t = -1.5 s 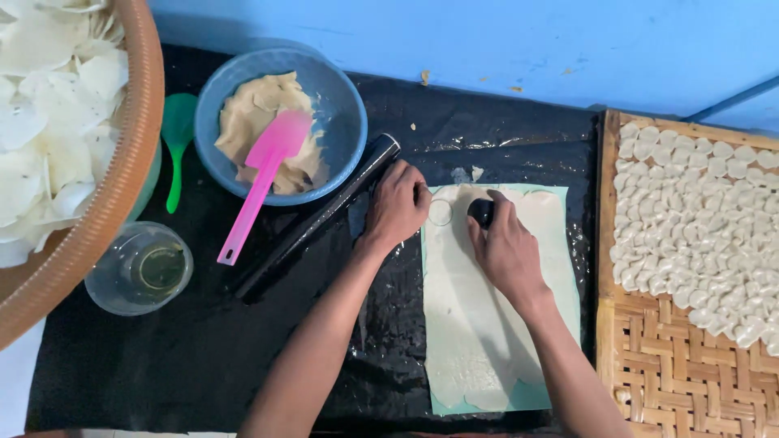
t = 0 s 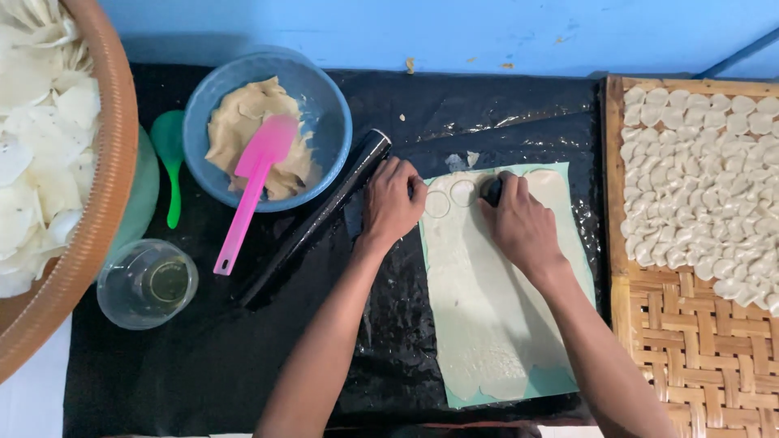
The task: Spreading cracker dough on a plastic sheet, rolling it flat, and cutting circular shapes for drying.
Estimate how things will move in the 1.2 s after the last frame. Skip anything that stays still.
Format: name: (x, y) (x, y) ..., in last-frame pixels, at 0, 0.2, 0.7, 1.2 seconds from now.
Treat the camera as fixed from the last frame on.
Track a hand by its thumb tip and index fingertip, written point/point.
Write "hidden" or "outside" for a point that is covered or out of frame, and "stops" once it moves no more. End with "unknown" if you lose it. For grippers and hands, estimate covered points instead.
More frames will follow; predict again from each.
small black round dough cutter: (492, 191) (485, 189) (493, 185) (515, 192)
right hand: (481, 201)/(507, 182) (471, 194)/(501, 186) (482, 189)/(506, 183) (502, 198)/(531, 181)

